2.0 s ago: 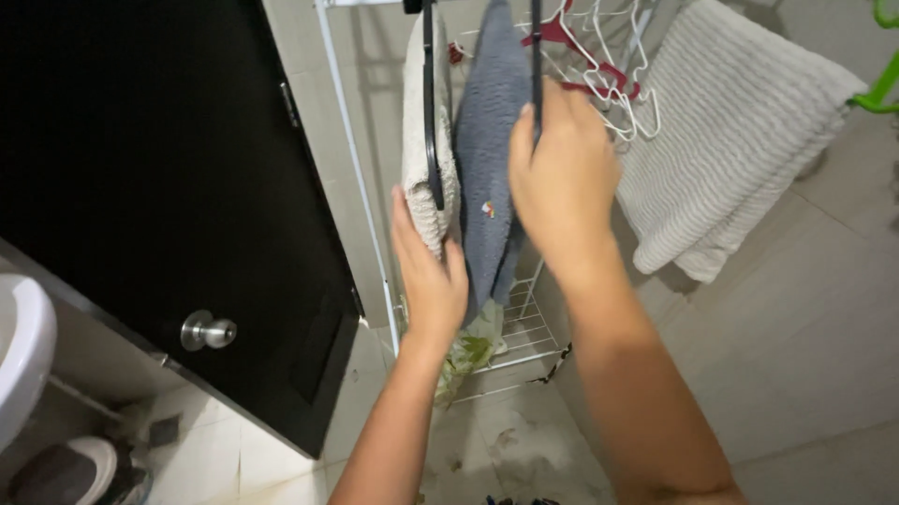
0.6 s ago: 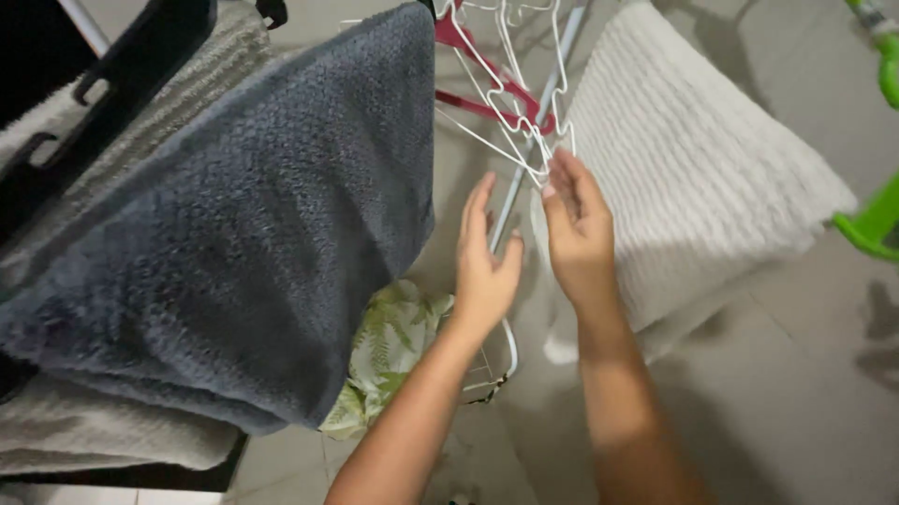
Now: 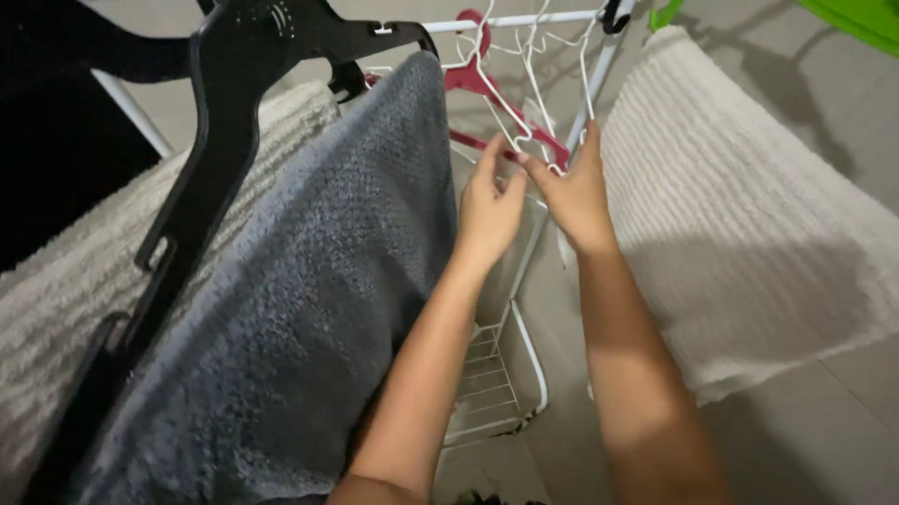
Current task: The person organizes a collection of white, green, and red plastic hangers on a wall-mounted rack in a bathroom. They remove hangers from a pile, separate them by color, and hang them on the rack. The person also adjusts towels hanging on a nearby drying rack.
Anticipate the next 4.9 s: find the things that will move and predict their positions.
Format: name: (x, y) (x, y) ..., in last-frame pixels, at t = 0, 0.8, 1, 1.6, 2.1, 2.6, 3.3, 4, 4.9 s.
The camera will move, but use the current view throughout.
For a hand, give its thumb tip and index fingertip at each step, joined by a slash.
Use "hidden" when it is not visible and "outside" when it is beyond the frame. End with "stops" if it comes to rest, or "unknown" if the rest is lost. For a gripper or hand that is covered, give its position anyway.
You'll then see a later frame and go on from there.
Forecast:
red plastic hanger: (499, 109) (484, 93) (484, 99) (501, 103) (493, 92) (500, 113) (512, 137) (492, 268) (496, 464)
white plastic hanger: hidden (520, 105) (529, 101) (545, 87) (541, 95) (545, 110) (553, 138) (519, 279) outside
white plastic hanger: hidden (508, 112) (497, 101) (507, 87) (505, 87) (514, 117) (527, 135) (506, 287) (485, 501)
white plastic hanger: hidden (477, 90) (483, 102) (487, 133) (495, 148) (504, 170) (511, 211) (485, 328) outside
left hand: (521, 175)/(499, 135) (513, 118)/(501, 109) (512, 109)/(508, 98) (517, 87)/(499, 85) (508, 103)/(499, 80) (513, 98)/(496, 93) (532, 133)/(523, 114) (506, 300)/(503, 291) outside/(513, 502)
right hand: (530, 158)/(594, 117) (519, 145)/(504, 130) (514, 144)/(496, 125) (524, 113)/(511, 103) (515, 128)/(510, 102) (520, 132)/(511, 114) (526, 158)/(519, 137) (509, 341)/(502, 306) outside

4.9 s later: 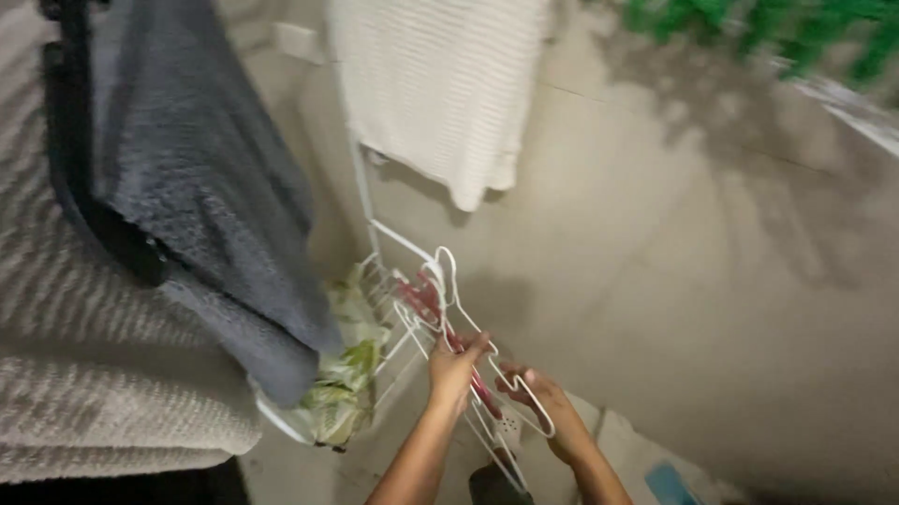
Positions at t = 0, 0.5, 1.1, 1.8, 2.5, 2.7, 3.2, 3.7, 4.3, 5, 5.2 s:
red plastic hanger: (447, 334) (598, 342) (878, 358) outside outside outside outside (821, 414) outside outside outside
white plastic hanger: (475, 337) (659, 381) outside outside outside outside outside outside hidden hidden hidden
white plastic hanger: (452, 351) (613, 373) (897, 423) outside outside outside outside (857, 502) outside outside outside
white plastic hanger: (447, 365) (589, 389) (857, 426) outside outside outside (876, 473) (769, 473) outside outside outside
left hand: (483, 337)/(471, 336) (664, 374)/(647, 378) outside outside outside outside outside (870, 480)/(869, 481) outside outside outside
right hand: (534, 371)/(508, 365) (718, 471)/(697, 450) outside outside outside outside outside outside outside outside outside

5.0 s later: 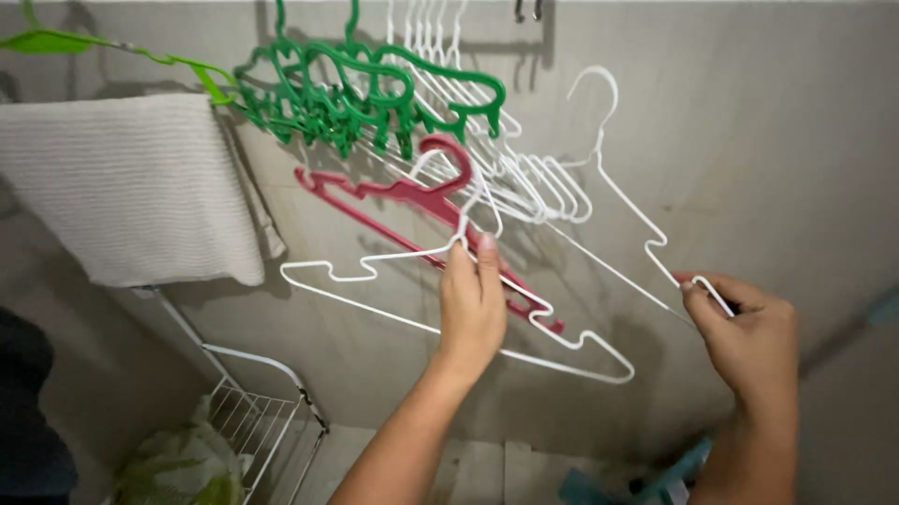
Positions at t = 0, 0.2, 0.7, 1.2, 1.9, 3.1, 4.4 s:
red plastic hanger: (428, 224) (455, 214) (476, 214) (483, 253) (441, 309) (561, 363) (595, 292)
white plastic hanger: (604, 217) (601, 178) (591, 106) (581, 150) (594, 193) hidden hidden
white plastic hanger: (457, 292) (479, 283) (495, 289) (508, 320) (458, 364) (481, 402) (525, 384)
left hand: (486, 242)/(491, 255) (512, 227)/(513, 246) (525, 226)/(526, 249) (536, 265)/(537, 281) (494, 332)/(497, 328) (505, 389)/(525, 401) (540, 334)/(531, 331)
right hand: (695, 286)/(690, 277) (689, 228)/(683, 223) (667, 146)/(656, 143) (639, 195)/(638, 181) (568, 410)/(553, 405) (608, 432)/(594, 447) (647, 367)/(630, 357)

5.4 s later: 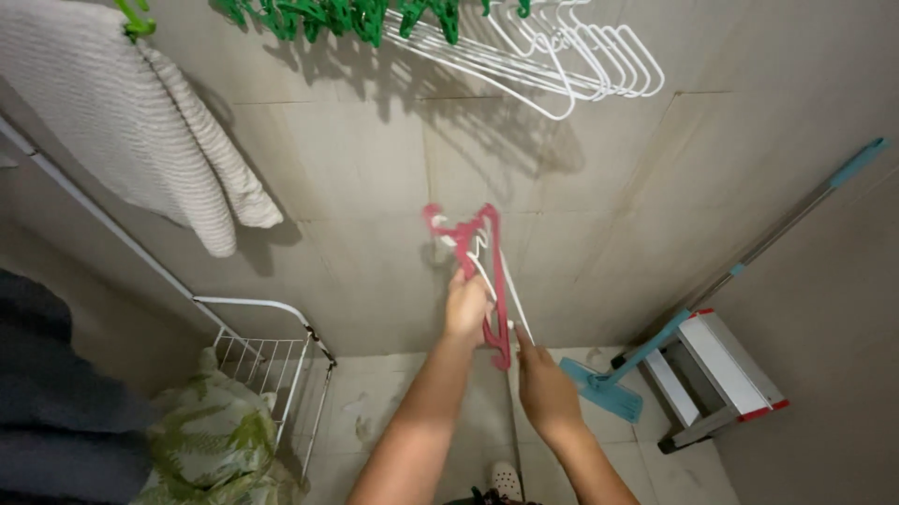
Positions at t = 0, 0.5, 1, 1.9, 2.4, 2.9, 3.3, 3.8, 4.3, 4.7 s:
red plastic hanger: (480, 267) (492, 255) (451, 247) (506, 175) (502, 192) (500, 241) (502, 280) (573, 304) (712, 200) (718, 29)
white plastic hanger: (494, 281) (588, 303) (656, 201) outside (608, 20) (634, 83) (634, 83) hidden hidden hidden
left hand: (485, 279)/(485, 261) (488, 253)/(504, 245) (478, 241)/(469, 232) (545, 164)/(531, 175) (532, 183)/(530, 189) (534, 231)/(535, 245) (545, 278)/(546, 285) (556, 313)/(557, 290) (566, 216)/(513, 155) (594, 151)/(572, 89)
right hand: (520, 361)/(520, 322) (613, 362)/(619, 351) (701, 277)/(700, 265) (725, 79)/(706, 72) (647, 96)/(631, 87) (663, 211)/(724, 173) (606, 322)/(587, 319) (649, 359)/(647, 351) (766, 265)/(759, 261) (769, 99)/(758, 97)

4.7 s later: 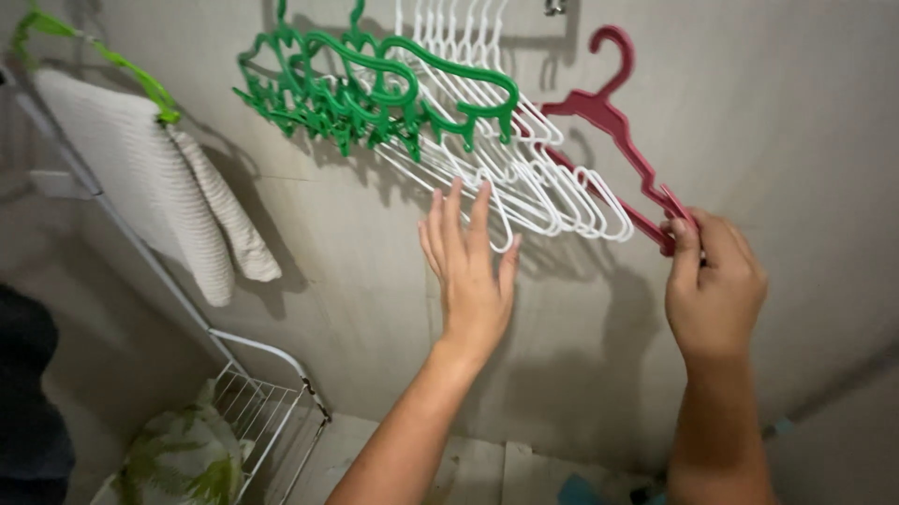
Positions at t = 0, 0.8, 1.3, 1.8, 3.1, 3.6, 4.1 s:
blue towel on black hanger: (28, 400) (28, 400) (28, 400) (28, 400) outside outside (29, 222)
red plastic hanger: (607, 154) (544, 82) (504, 80) hidden hidden hidden hidden
left hand: (517, 242)/(485, 187) (528, 235)/(496, 180) (484, 293)/(429, 243) (257, 416)/(216, 386) outside outside outside
right hand: (683, 218)/(678, 214) (599, 132)/(601, 123) (557, 292)/(589, 265) (276, 439)/(271, 412) outside outside (37, 149)/(3, 125)

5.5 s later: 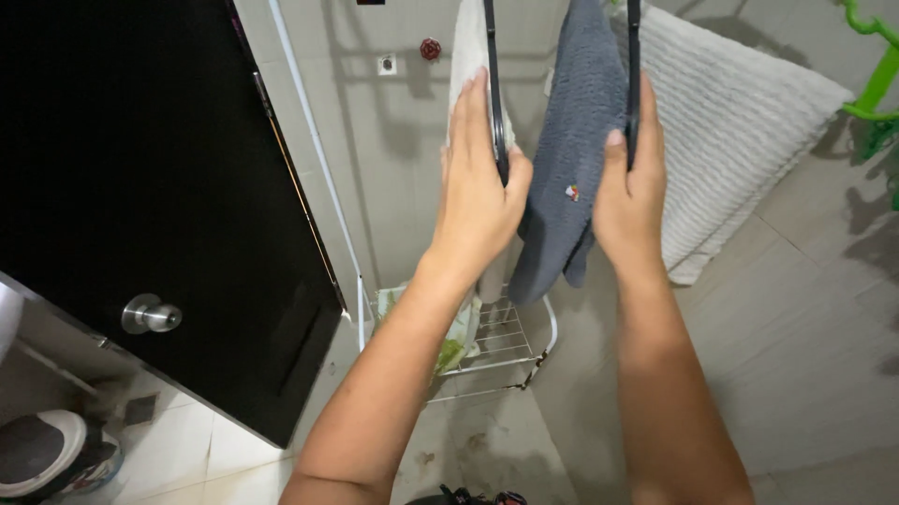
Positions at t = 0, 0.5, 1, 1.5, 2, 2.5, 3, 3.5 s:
blue towel on black hanger: (576, 147) (588, 166) (554, 212) (554, 212) (554, 212) (554, 212) (554, 212) hidden
cream towel on black hanger: (475, 119) (476, 152) (436, 271) stops
left hand: (518, 152)/(473, 80) (505, 242)/(445, 182) (476, 322)/(448, 287) (470, 338)/(441, 305) (421, 384)/(382, 346) (304, 442)/(289, 401) (257, 450)/(247, 408) (285, 391)/(278, 362)
right hand: (615, 134)/(644, 78) (565, 238)/(636, 198) (552, 329)/(588, 295) (532, 362)/(569, 332) (454, 408)/(471, 371) (349, 481)/(361, 446) (336, 478)/(341, 454) (371, 416)/(379, 405)

